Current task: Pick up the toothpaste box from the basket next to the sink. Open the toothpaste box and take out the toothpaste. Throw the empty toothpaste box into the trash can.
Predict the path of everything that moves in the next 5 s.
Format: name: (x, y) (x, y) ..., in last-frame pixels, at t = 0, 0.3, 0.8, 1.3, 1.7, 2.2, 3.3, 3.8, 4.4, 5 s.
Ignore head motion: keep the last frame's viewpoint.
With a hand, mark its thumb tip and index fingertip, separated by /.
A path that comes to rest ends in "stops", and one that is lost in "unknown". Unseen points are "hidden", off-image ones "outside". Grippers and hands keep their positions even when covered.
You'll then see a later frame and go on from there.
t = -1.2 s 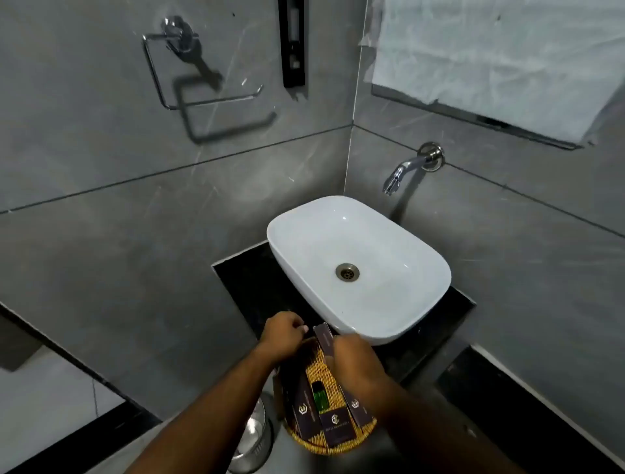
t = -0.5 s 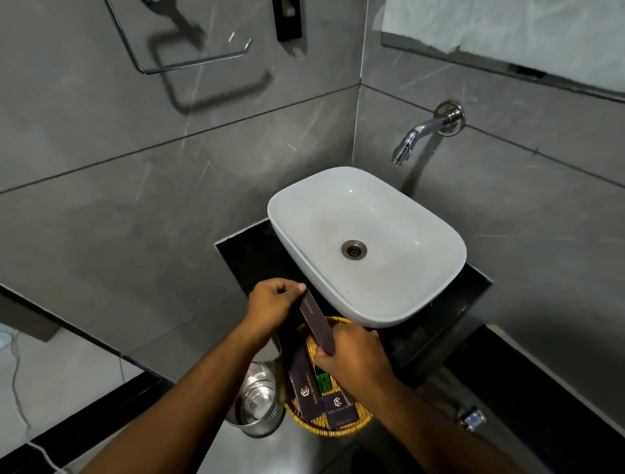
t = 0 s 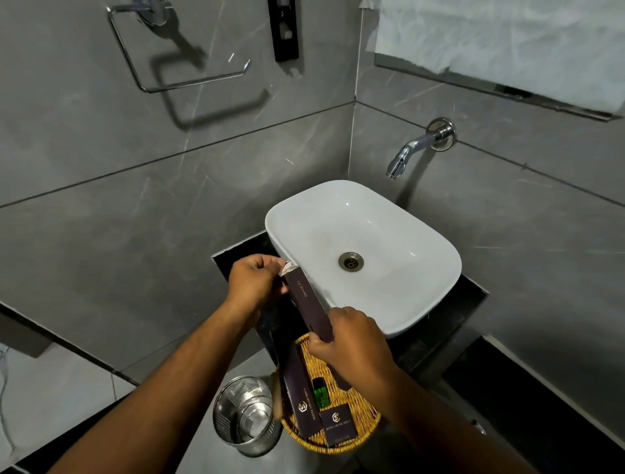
long dark brown toothpaste box: (316, 323) (315, 314) (318, 332) (302, 328) (299, 304) (292, 267) (287, 260) (273, 290) (208, 369) (235, 402)
small red and blue toothpaste tube: hidden hidden hidden hidden hidden hidden (324, 304) (325, 329) (330, 338) (334, 345)
white toothbrush: hidden hidden hidden hidden hidden hidden (301, 340) (320, 367) (324, 352) (305, 361)
left hand: (280, 258)/(286, 267) (316, 295)/(318, 301) (325, 308)/(326, 310) (321, 312)/(319, 313) (277, 311)/(275, 300) (273, 221)/(258, 215) (259, 262)/(246, 264) (286, 301)/(283, 290) (221, 375)/(213, 373) (237, 404)/(233, 400)
right hand: (308, 330)/(326, 324) (303, 324)/(324, 323) (314, 260)/(306, 249) (336, 277)/(319, 271) (352, 281)/(342, 277) (338, 295)/(321, 291) (318, 272)/(330, 286) (305, 302)/(319, 299) (322, 326)/(320, 321) (326, 352)/(309, 338)

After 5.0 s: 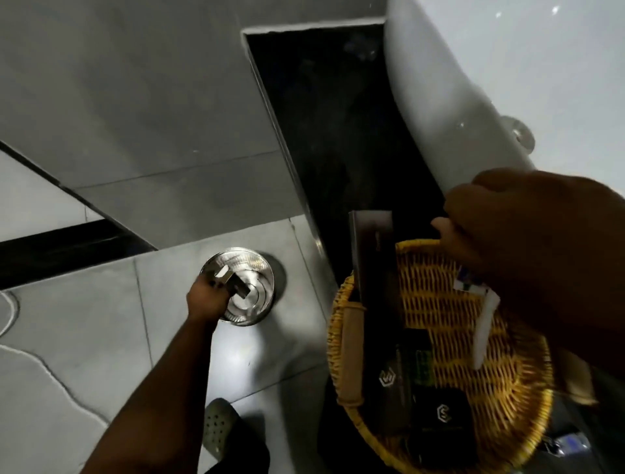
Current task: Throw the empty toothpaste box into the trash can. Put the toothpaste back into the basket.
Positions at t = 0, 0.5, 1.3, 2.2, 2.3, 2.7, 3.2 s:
small red and blue toothpaste tube: (471, 281) (537, 287) (601, 230) (597, 293) (576, 315) (562, 354) (509, 346)
white toothbrush: (484, 324) hidden hidden outside hidden hidden hidden
left hand: (235, 286)/(229, 279) (418, 317)/(441, 295) (536, 384)/(531, 389) (516, 321)/(521, 316) (597, 299)/(624, 312) (614, 390)/(609, 392) (507, 360)/(499, 364)
right hand: (456, 290)/(451, 254) (569, 190)/outside outside outside outside outside outside

